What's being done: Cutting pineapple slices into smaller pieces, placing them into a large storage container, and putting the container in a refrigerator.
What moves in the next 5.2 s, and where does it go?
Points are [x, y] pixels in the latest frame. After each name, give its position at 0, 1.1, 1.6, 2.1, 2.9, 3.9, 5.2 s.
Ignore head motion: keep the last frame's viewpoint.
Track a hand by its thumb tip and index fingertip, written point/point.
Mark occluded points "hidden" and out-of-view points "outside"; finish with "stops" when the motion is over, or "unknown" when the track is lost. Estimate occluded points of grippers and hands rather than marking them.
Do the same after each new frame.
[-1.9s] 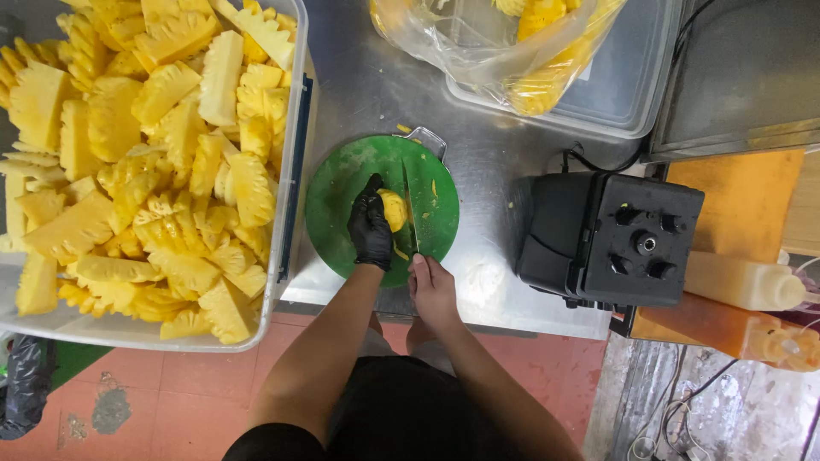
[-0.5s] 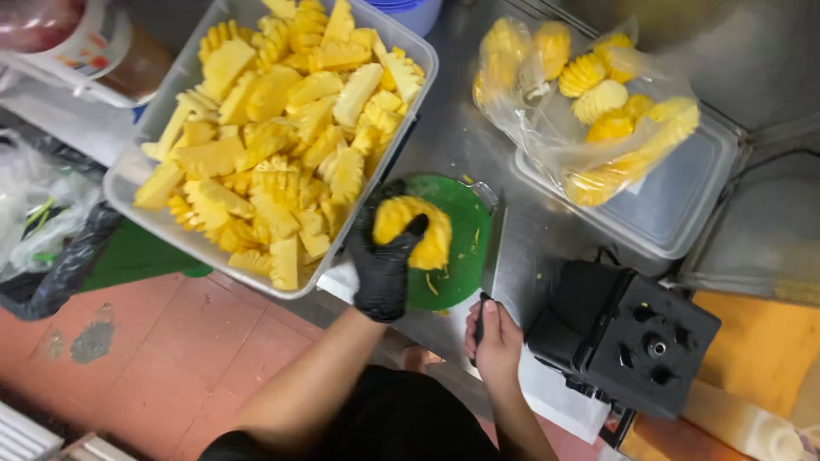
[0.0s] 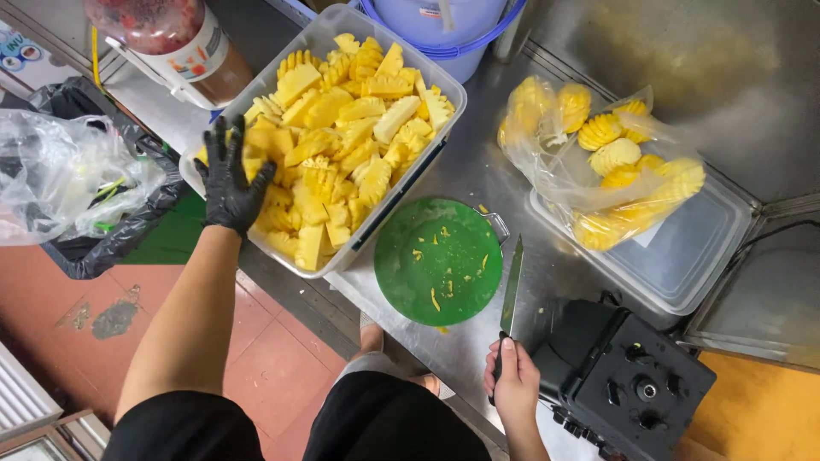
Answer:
black-handled kitchen knife: [509, 314] [567, 370] [552, 368] [551, 348] [464, 299] [455, 311] [506, 309]
pale yellow pineapple chunk: [615, 156] hidden hidden [582, 187] [463, 276] [474, 270] [490, 254]
left hand: [278, 173]/[253, 130] [614, 188]/[633, 173] [620, 199]/[610, 203] [544, 184]/[551, 180] [447, 266]/[446, 250] [472, 281]/[471, 249] [472, 286]/[480, 252]
right hand: [509, 344]/[493, 353] [549, 396]/[529, 395] [539, 389]/[521, 388] [542, 371]/[524, 371] [468, 332]/[458, 350] [454, 320]/[448, 330] [511, 325]/[499, 341]

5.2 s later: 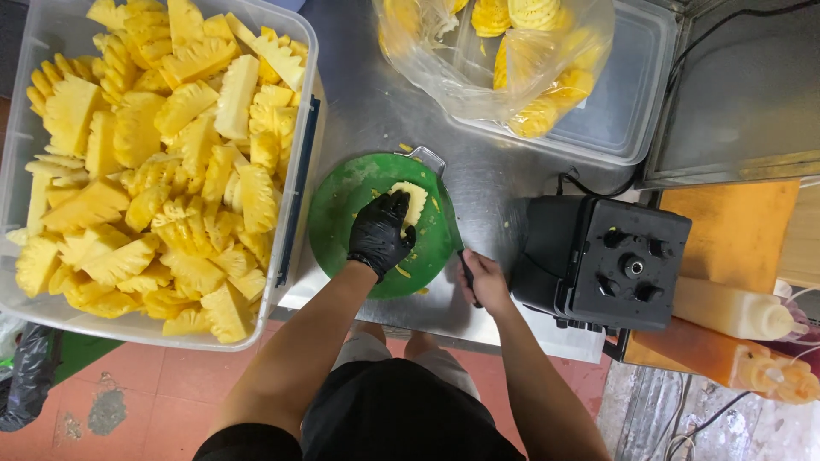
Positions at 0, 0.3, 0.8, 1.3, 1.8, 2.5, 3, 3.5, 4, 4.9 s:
black-handled kitchen knife: [455, 237] [447, 231] [410, 248] [404, 244] [389, 246] [422, 284] [463, 238] [438, 226] [452, 220] [504, 217]
pale yellow pineapple chunk: [407, 204] [406, 203] [391, 223] [384, 234] [391, 229] [384, 215] [199, 155] outside [84, 45] [84, 45]
left hand: [411, 229]/[405, 190] [422, 227]/[400, 173] [408, 220]/[391, 209] [371, 224]/[370, 211] [376, 223]/[364, 203] [403, 221]/[385, 204] [193, 144]/[153, 112] [122, 28]/outside [348, 42]/[355, 30] [428, 81]/[438, 36]
right hand: [465, 251]/[460, 271] [457, 231]/[462, 254] [428, 272]/[420, 292] [409, 273]/[405, 293] [400, 276]/[399, 296] [434, 318]/[430, 336] [463, 270]/[442, 284] [444, 263]/[427, 277] [455, 257]/[438, 271] [496, 255]/[479, 264]

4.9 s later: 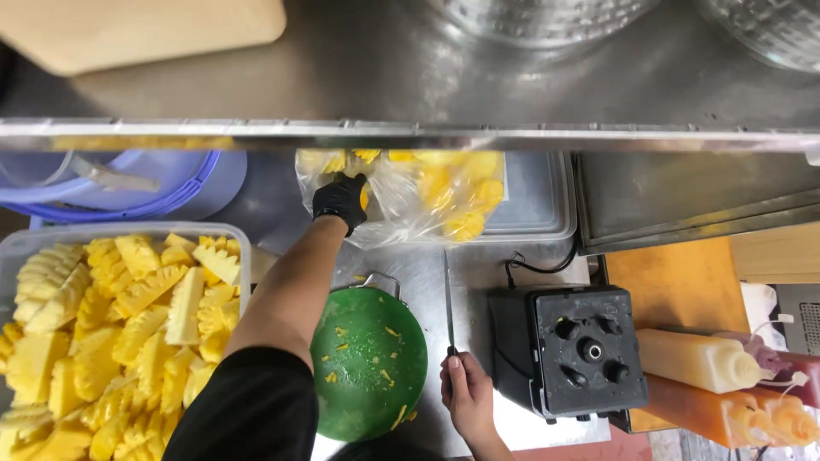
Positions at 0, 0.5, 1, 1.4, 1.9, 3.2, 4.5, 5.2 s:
black-handled kitchen knife: [450, 320] [435, 356] [382, 379] [381, 373] [373, 381] [370, 392] [421, 381] [410, 375]
yellow pineapple chunk: [360, 196] [378, 320] [376, 350] [376, 348] [371, 351] [368, 360] [118, 305] [159, 310]
left hand: [359, 213]/[358, 178] [393, 327]/[370, 289] [354, 339]/[356, 324] [354, 340]/[349, 322] [353, 342]/[348, 322] [347, 359]/[338, 349] [190, 295]/[140, 279] [376, 349]/[363, 325]
right hand: [452, 360]/[440, 373] [449, 392]/[441, 410] [400, 413]/[402, 435] [395, 399]/[400, 420] [389, 414]/[394, 430] [389, 423]/[393, 444] [440, 422]/[437, 443] [429, 406]/[424, 428]

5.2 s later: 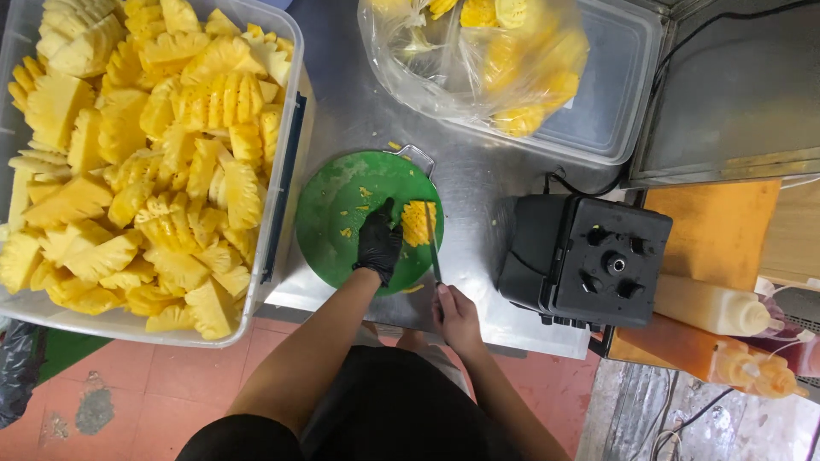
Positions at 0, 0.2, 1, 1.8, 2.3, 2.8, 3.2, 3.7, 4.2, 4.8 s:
black-handled kitchen knife: [434, 256] [418, 250] [465, 290] [444, 210] [543, 239] [506, 229] [410, 236] [400, 237] [394, 235] [389, 257]
yellow pineapple chunk: hidden hidden hidden hidden hidden [447, 106] [384, 217] [391, 219] [387, 223] [386, 227]
serrated pineapple slice: [418, 223] [414, 220] [418, 227] [243, 112] hidden hidden hidden hidden hidden hidden
left hand: [401, 228]/[393, 201] [399, 233]/[394, 217] [429, 241]/[437, 217] [269, 109]/[254, 73] [565, 44]/[570, 34] [461, 97]/[461, 81] [373, 205]/[381, 213] [372, 200]/[372, 186] [367, 204]/[363, 185] [395, 216]/[386, 186]
right hand: [446, 287]/[436, 305] [421, 275]/[417, 294] [475, 321]/[487, 325] [446, 248]/[458, 246] [533, 267]/[521, 276] [501, 261]/[492, 274] [411, 259]/[411, 277] [411, 269]/[408, 289] [404, 268]/[400, 284] [393, 264]/[397, 276]

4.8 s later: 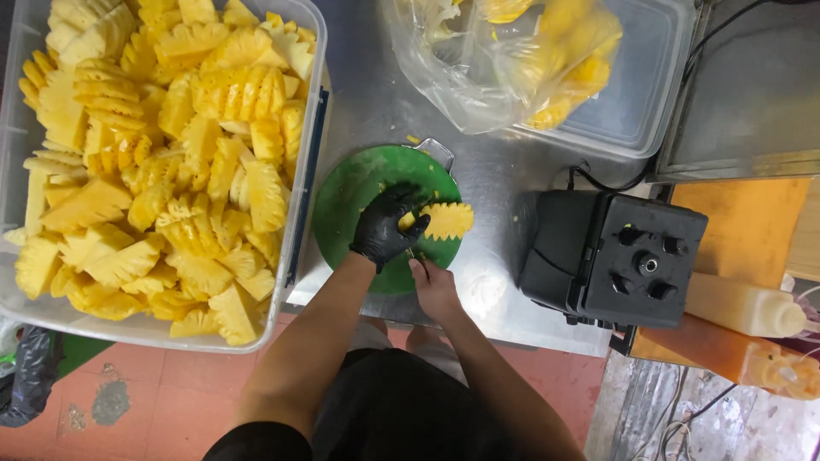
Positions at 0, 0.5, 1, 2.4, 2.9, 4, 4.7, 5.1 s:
black-handled kitchen knife: [409, 251] [425, 242] [400, 236] [500, 280] [438, 244] [460, 250] [457, 196] [495, 192]
yellow pineapple chunk: [405, 220] [399, 221] [397, 215] [189, 132] stops
oblong serrated pineapple slice: [447, 220] [447, 220] [447, 220] [433, 209] [419, 214] [420, 211] [167, 34] [146, 64]
left hand: [418, 211]/[409, 180] [384, 202]/[390, 201] [375, 204]/[374, 187] [462, 233]/[489, 191] [405, 222]/[398, 199] [445, 231]/[454, 202] [216, 61]/outside [455, 27]/[454, 7]
right hand: [413, 259]/[417, 270] [432, 264]/[426, 287] [410, 270]/[411, 286] [494, 312]/[482, 328] [448, 274]/[443, 293] [464, 278]/[477, 268] [466, 243]/[479, 235] [495, 241]/[501, 242]

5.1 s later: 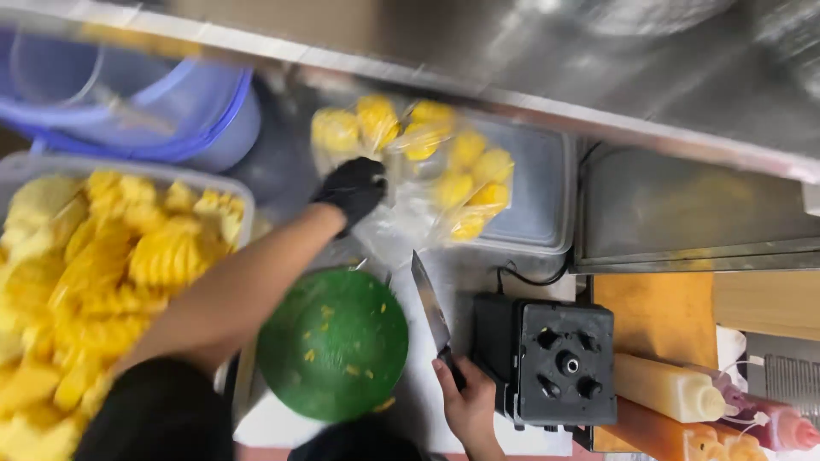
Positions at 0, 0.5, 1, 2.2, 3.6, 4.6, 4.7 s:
black-handled kitchen knife: [433, 318] [477, 359] [417, 363] [357, 371] [362, 372] [387, 397] [411, 409]
yellow pineapple chunk: [422, 141] [397, 224] [362, 340] [357, 352] [344, 356] [341, 352] [334, 351]
left hand: [378, 183]/[377, 167] [461, 171]/[448, 146] [377, 343]/[356, 308] [334, 331]/[323, 312] [328, 348]/[330, 331] [363, 350]/[347, 329] [356, 340]/[337, 326]
right hand: [439, 367]/[446, 365] [473, 407]/[468, 413] [426, 403]/[423, 418] [370, 405]/[371, 420] [376, 409]/[375, 426] [410, 438]/[412, 449] [418, 437]/[415, 458]

